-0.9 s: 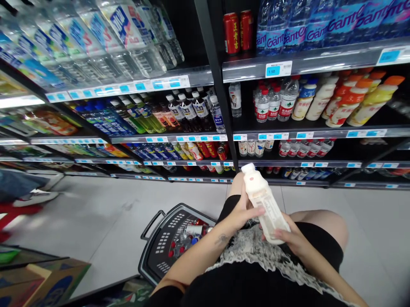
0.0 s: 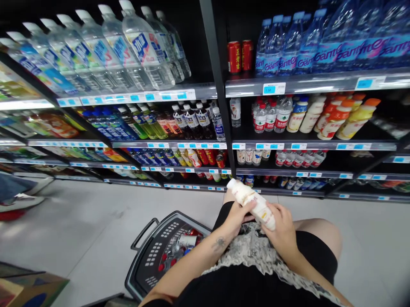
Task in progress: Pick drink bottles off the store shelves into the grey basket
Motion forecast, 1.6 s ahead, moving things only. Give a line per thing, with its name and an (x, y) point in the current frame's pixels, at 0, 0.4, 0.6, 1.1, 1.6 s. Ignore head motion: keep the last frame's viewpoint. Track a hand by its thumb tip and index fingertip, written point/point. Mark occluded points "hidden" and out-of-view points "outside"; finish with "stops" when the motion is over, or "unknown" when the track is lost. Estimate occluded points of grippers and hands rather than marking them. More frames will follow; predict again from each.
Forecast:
white drink bottle with white cap: (252, 204) (255, 192) (281, 157) (320, 115) (316, 116)
left hand: (259, 202)/(253, 196) (262, 191)/(254, 185) (291, 162)/(283, 153) (328, 126)/(317, 113) (322, 121)/(313, 112)
right hand: (264, 218)/(266, 203) (306, 222)/(335, 224) (311, 221)/(330, 222) (318, 212)/(334, 216) (315, 206)/(328, 209)

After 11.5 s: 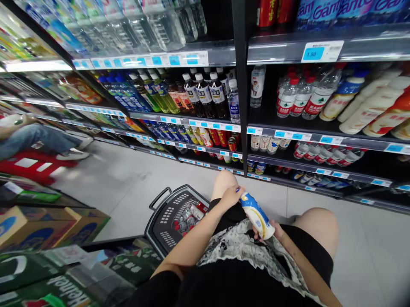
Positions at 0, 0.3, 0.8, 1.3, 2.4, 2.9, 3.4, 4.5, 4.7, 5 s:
cream drink bottle with blue cap: (256, 215) (257, 214) (259, 217) (257, 218) (340, 148) (338, 111) (339, 110) stops
left hand: (245, 187)/(243, 193) (247, 189)/(244, 192) (245, 191)/(241, 199) (248, 194)/(243, 200) (226, 179)/(223, 172) (231, 174)/(228, 174) stops
right hand: (270, 220)/(251, 226) (272, 219)/(254, 225) (270, 217)/(252, 220) (260, 218)/(251, 217) (320, 148)/(332, 144) (324, 109)/(348, 105) unknown

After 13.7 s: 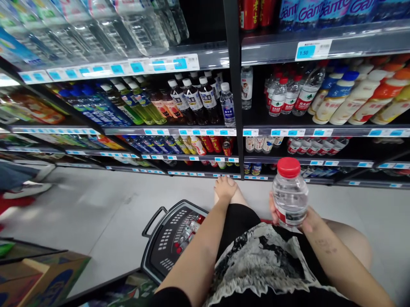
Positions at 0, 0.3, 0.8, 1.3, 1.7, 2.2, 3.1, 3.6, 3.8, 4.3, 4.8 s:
small water bottle with red cap and label: (290, 196) (289, 166) (277, 170) (273, 168) (272, 169) (280, 164) (295, 103) stops
right hand: (310, 233)/(271, 205) (309, 186)/(276, 172) (277, 186)/(272, 172) (263, 184)/(278, 163) (260, 181)/(278, 164) (280, 163)/(280, 160) (283, 116)/(299, 102) (284, 119)/(298, 112) (284, 120)/(298, 110) (265, 121)/(272, 113) (263, 122)/(270, 119)

